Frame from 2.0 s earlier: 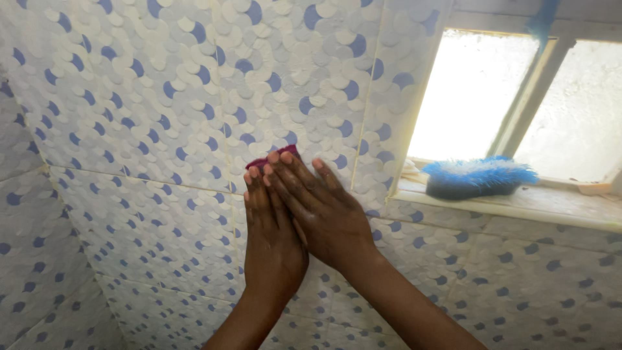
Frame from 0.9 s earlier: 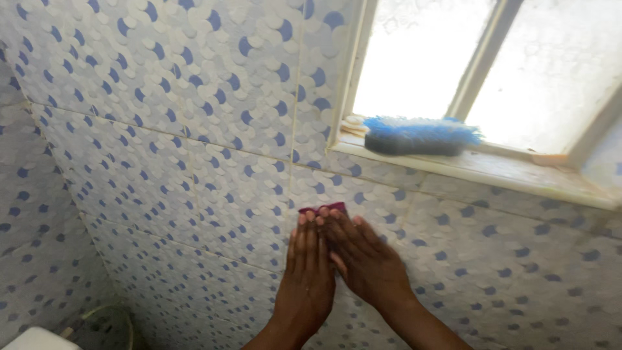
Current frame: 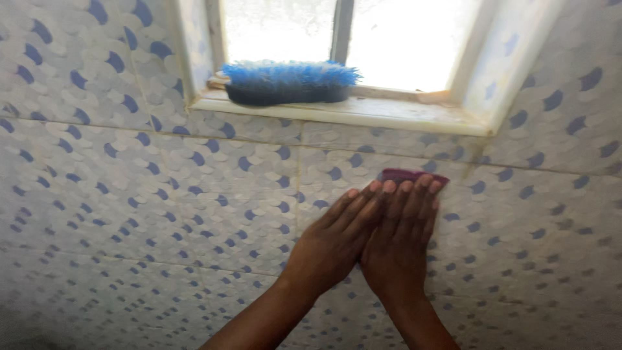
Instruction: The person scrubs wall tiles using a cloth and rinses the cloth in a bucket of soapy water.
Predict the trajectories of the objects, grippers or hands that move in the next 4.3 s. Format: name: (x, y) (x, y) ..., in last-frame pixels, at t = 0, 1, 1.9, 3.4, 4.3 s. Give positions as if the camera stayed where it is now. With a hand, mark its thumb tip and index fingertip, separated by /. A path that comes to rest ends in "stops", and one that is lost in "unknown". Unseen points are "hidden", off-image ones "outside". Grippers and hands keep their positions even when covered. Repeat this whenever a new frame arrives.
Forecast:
purple cloth: (412, 183) (225, 165) (185, 109) (71, 37) outside
left hand: (363, 232)/(385, 197) (201, 227)/(208, 184) (201, 172)/(181, 131) (78, 147)/(61, 71) outside
right hand: (368, 218)/(406, 186) (229, 210)/(221, 169) (214, 159)/(184, 113) (74, 102)/(43, 36) outside

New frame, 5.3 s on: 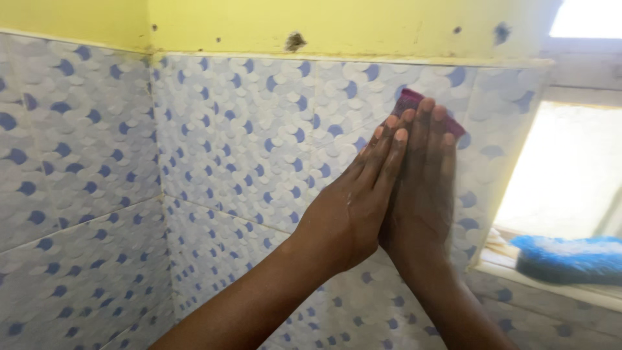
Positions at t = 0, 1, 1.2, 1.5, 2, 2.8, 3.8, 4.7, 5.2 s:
purple cloth: (426, 113) (408, 224) (396, 286) (438, 287) outside outside outside outside outside
left hand: (371, 198)/(392, 128) (385, 306)/(395, 258) outside/(388, 317) outside/(422, 319) outside outside outside outside outside
right hand: (375, 169)/(404, 115) (390, 271)/(400, 228) (390, 329)/(386, 288) (413, 331)/(421, 291) outside outside outside outside outside

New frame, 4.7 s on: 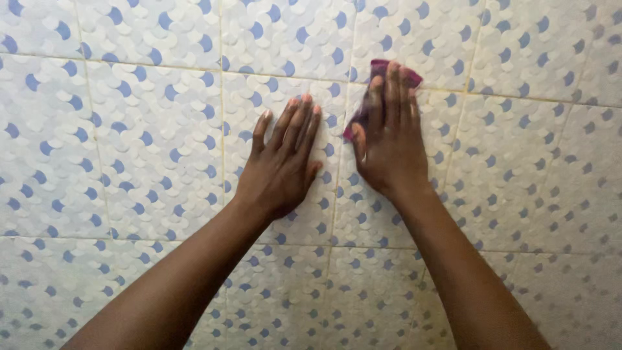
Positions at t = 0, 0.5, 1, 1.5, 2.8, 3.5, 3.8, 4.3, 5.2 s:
purple cloth: (385, 91) (388, 108) (350, 56) (445, 43) (425, 78) (384, 80) (369, 112) (364, 145) (412, 100)
left hand: (320, 165)/(314, 113) (336, 145)/(323, 87) (332, 137)/(327, 84) (337, 107)/(332, 72) (347, 106)/(344, 53) (334, 108)/(341, 57) (338, 111)/(344, 61) (335, 109)/(342, 60) (345, 109)/(345, 59)
right hand: (349, 128)/(371, 78) (356, 146)/(372, 97) (336, 95)/(338, 54) (416, 69)/(443, 24) (421, 102)/(414, 64) (389, 81)/(380, 67) (349, 139)/(355, 108) (347, 166)/(351, 138) (381, 133)/(405, 92)

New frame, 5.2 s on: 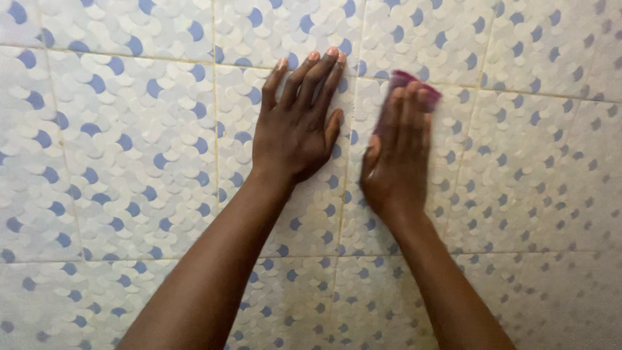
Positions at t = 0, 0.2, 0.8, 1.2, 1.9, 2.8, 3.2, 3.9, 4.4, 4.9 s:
purple cloth: (408, 103) (386, 133) (386, 103) (471, 94) (479, 88) (434, 106) (354, 208) (347, 192) (370, 76) (362, 147)
left hand: (337, 113)/(336, 59) (341, 114)/(336, 59) (343, 113)/(338, 57) (343, 112)/(338, 57) (334, 112)/(331, 58) (330, 115)/(337, 62) (330, 114)/(338, 64) (315, 117)/(335, 68) (333, 122)/(333, 84) (329, 125)/(340, 83)
right hand: (376, 139)/(400, 95) (364, 173)/(376, 126) (375, 138)/(384, 94) (437, 115)/(458, 80) (445, 116)/(470, 87) (395, 141)/(427, 97) (330, 245)/(342, 204) (323, 228)/(336, 186) (342, 117)/(357, 69) (337, 184)/(350, 142)

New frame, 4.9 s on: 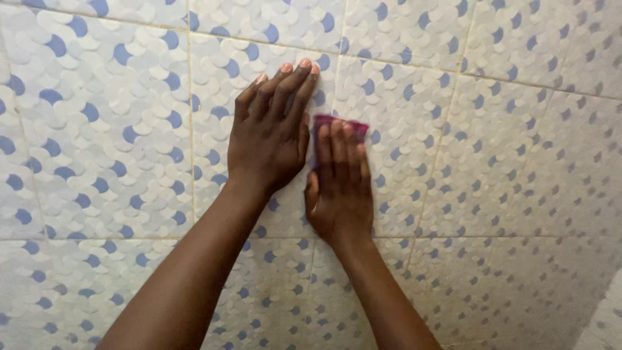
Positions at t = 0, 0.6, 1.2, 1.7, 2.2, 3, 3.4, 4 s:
purple cloth: (339, 135) (346, 146) (454, 154) (469, 116) (380, 141) (364, 114) (355, 100) (204, 127)
left hand: (303, 112)/(313, 67) (318, 115)/(319, 69) (326, 117)/(322, 68) (339, 133)/(312, 64) (332, 121)/(299, 55) (318, 115)/(300, 41) (303, 100)/(294, 31) (198, 171)/(191, 121)
right hand: (313, 173)/(326, 129) (321, 187)/(328, 144) (420, 163)/(462, 143) (429, 139)/(471, 106) (348, 180)/(369, 139) (406, 25)/outside (320, 140)/(341, 94) (196, 202)/(189, 152)

